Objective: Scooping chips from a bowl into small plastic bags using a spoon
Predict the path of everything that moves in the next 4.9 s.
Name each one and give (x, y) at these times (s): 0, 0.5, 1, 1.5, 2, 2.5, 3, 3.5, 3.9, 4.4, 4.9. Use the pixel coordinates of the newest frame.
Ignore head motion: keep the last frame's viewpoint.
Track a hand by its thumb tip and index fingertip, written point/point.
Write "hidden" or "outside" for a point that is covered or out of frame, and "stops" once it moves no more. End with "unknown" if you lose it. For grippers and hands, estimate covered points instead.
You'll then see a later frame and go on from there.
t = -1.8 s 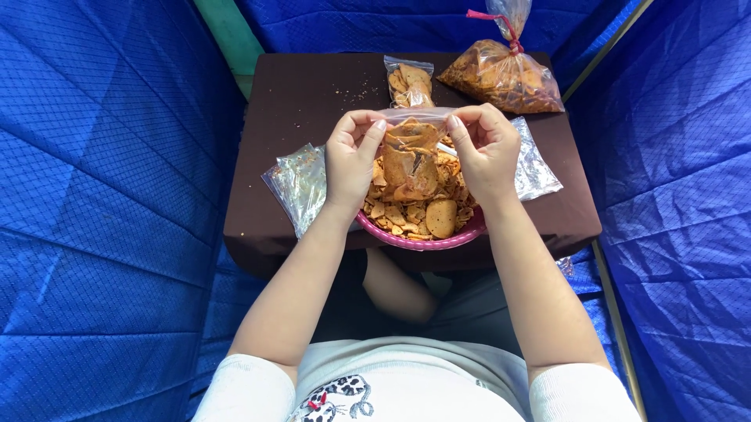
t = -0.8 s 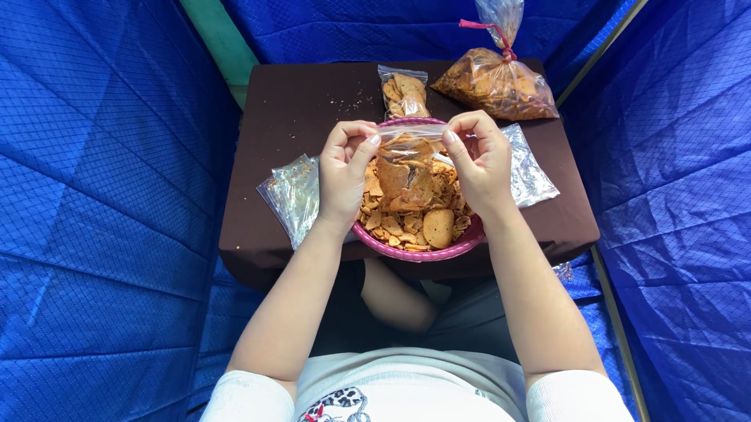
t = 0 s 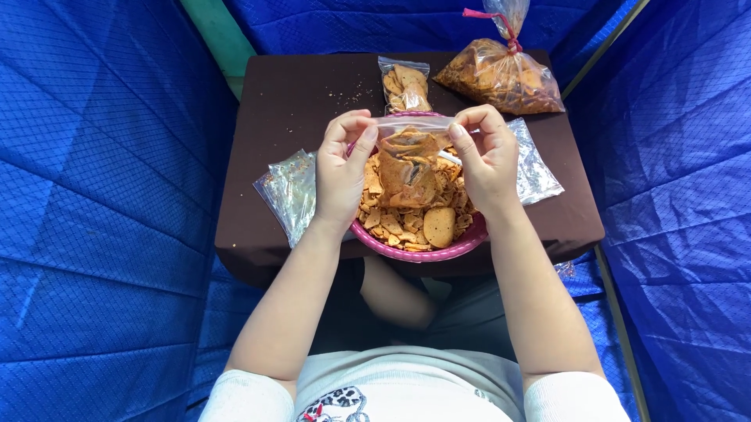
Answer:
small zip bag full of chips: (410, 163) (409, 165) (410, 166) (409, 168) (411, 170) stops
left hand: (372, 128)/(372, 126) (371, 129)/(374, 131) (379, 131)/(380, 132) (382, 134)/(381, 135) (384, 137)/(383, 137) (394, 142)/(394, 136) (396, 145)/(395, 140) (401, 147)/(400, 141) (402, 152)/(401, 147) (401, 149)/(398, 146) (383, 140)/(381, 141)
right hand: (454, 125)/(452, 131) (452, 127)/(451, 133) (453, 128)/(450, 134) (442, 133)/(441, 136) (445, 134)/(445, 136) (438, 137)/(440, 137) (439, 140)/(440, 143) (430, 143)/(434, 143) (431, 148)/(433, 151) (433, 148)/(434, 152) (445, 141)/(447, 142)

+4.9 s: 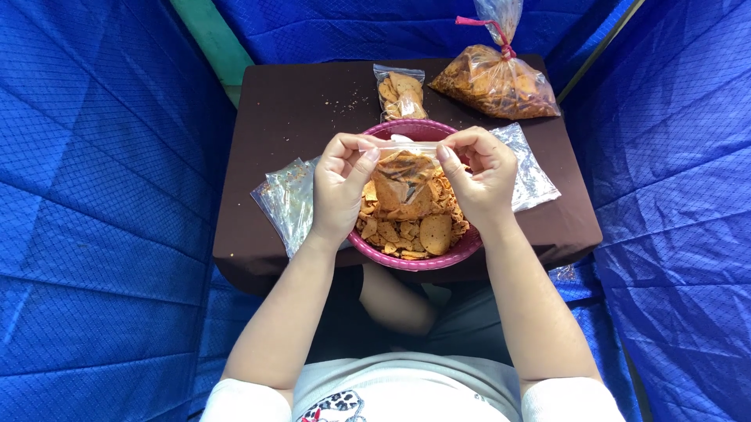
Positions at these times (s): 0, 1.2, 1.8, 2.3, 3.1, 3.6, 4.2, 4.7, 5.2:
small zip bag full of chips: (405, 182) (391, 99) (367, 90) stops
clear zip bag with red seal: hidden hidden hidden hidden (308, 196) (299, 178) (365, 160) (405, 170) (396, 168)
left hand: (377, 147)/(375, 148) (393, 117)/(346, 40) (373, 75)/(332, 56) (328, 79)/(311, 59) (308, 188)/(302, 161) (288, 173)/(289, 166) (337, 145)/(335, 143) (396, 157)/(341, 102) (427, 211)/(422, 177)
right hand: (438, 147)/(441, 149) (443, 46)/(431, 52) (416, 106)/(400, 67) (437, 97)/(425, 62) (437, 205)/(426, 186) (435, 209)/(424, 186) (418, 204)/(422, 160) (449, 195)/(454, 162) (432, 198)/(431, 159)

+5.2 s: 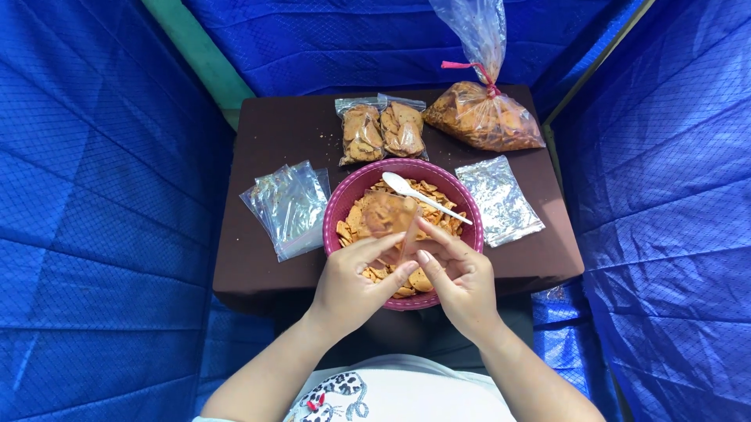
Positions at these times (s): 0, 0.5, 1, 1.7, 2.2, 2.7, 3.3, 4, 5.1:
clear zip bag with red seal: (385, 225) (380, 225) (396, 227) (360, 214) (354, 217) (359, 215) (362, 209) (365, 212) (351, 211)
white plastic spoon: (421, 196) (421, 196) (421, 196) (420, 193) (418, 196) (486, 233) (477, 243) (467, 255) (446, 257)
left hand: (415, 268)/(410, 235) (398, 263)/(406, 238) (400, 267)/(382, 196) (361, 202)/(357, 189) (350, 205)/(340, 181) (351, 210)/(355, 192) (364, 197)/(358, 189) (361, 195)/(358, 191) (342, 203)/(339, 201)
right hand: (419, 255)/(419, 217) (406, 257)/(416, 218) (424, 246)/(414, 229) (448, 210)/(437, 195) (461, 220)/(439, 198) (504, 237)/(508, 221) (489, 241)/(494, 238) (475, 259)/(485, 249) (457, 259)/(467, 254)

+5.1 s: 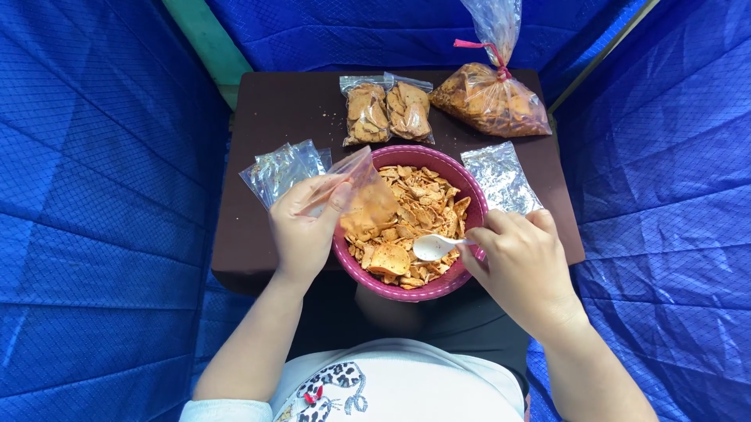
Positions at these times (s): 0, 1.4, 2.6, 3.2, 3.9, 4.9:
clear zip bag with red seal: (358, 193) (364, 193) (417, 244) (410, 246) (409, 247) (404, 230)
white plastic spoon: (449, 244) (414, 254) (472, 183) (467, 188) stops
left hand: (349, 186)/(345, 183) (365, 182)/(341, 153) (430, 214)/(416, 173) (425, 207)/(418, 174) (423, 215)/(405, 163) (414, 204)/(402, 148)
right hand: (461, 246)/(473, 241) (418, 258)/(421, 254) (486, 190)/(491, 182) (477, 193)/(482, 185) (476, 190)/(482, 184) (495, 189)/(494, 185)

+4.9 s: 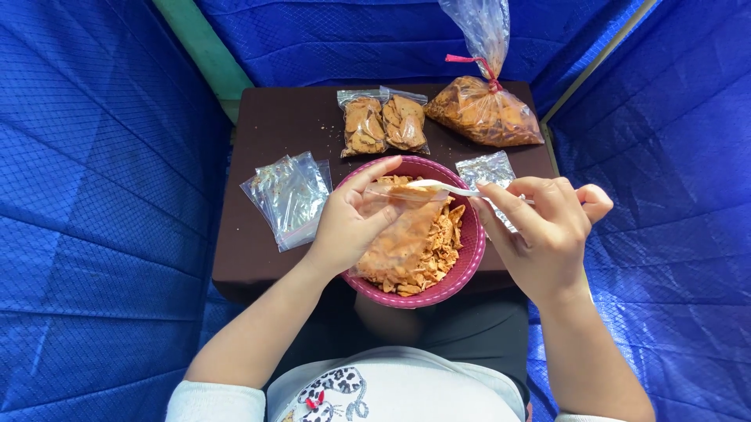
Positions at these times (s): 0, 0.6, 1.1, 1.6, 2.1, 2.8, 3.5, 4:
clear zip bag with red seal: (395, 232) (392, 227) (386, 209) (393, 217) (400, 190) (363, 158) (354, 159) (314, 157)
white plastic spoon: (455, 190) (459, 181) (471, 162) (424, 173) (460, 137) (420, 183) (407, 205) (403, 192)
left hand: (405, 207)/(393, 153) (407, 199)/(409, 162) (371, 174)/(379, 153) (384, 174)/(390, 154) (394, 192)/(385, 151) (371, 188)/(376, 166) (384, 204)/(336, 145) (359, 195)/(305, 145)
right hand: (481, 192)/(480, 188) (491, 189)/(488, 185) (491, 186)/(488, 178) (432, 186)/(427, 182) (438, 157)/(435, 159) (416, 188)/(414, 187) (413, 204)/(411, 202) (412, 200)/(414, 188)

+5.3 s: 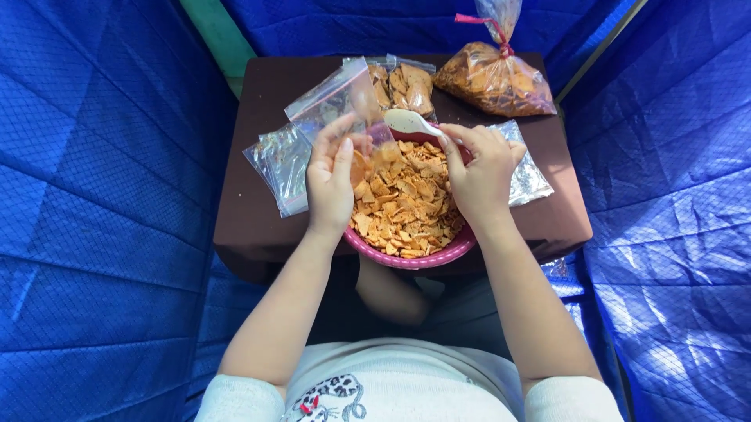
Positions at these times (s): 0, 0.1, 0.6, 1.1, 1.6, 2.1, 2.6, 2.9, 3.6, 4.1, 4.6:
clear zip bag with red seal: (344, 117) (343, 114) (365, 124) (355, 119) (357, 117) (357, 116) (357, 119) (357, 117) (368, 127) stops
white plastic spoon: (422, 127) (422, 127) (444, 149) (430, 161) (424, 172) (433, 202) (411, 157) (404, 161) (463, 187) (439, 220) (457, 163)
left hand: (345, 139)/(347, 117) (342, 137)/(350, 118) (351, 115)/(358, 107) (332, 116)/(343, 104) (339, 119)/(350, 106) (341, 118)/(353, 105) (345, 114)/(357, 106) (345, 119)/(356, 109) (354, 124)/(370, 114) (352, 123)/(364, 115) (350, 120)/(363, 111)
right hand: (440, 134)/(441, 132) (441, 135)/(441, 132) (467, 156)/(465, 159) (437, 162)/(438, 165) (451, 183)/(451, 177) (480, 219)/(457, 203) (424, 155)/(424, 156) (412, 161)/(408, 157) (509, 191)/(487, 185) (474, 229)/(457, 217) (481, 166)/(480, 165)

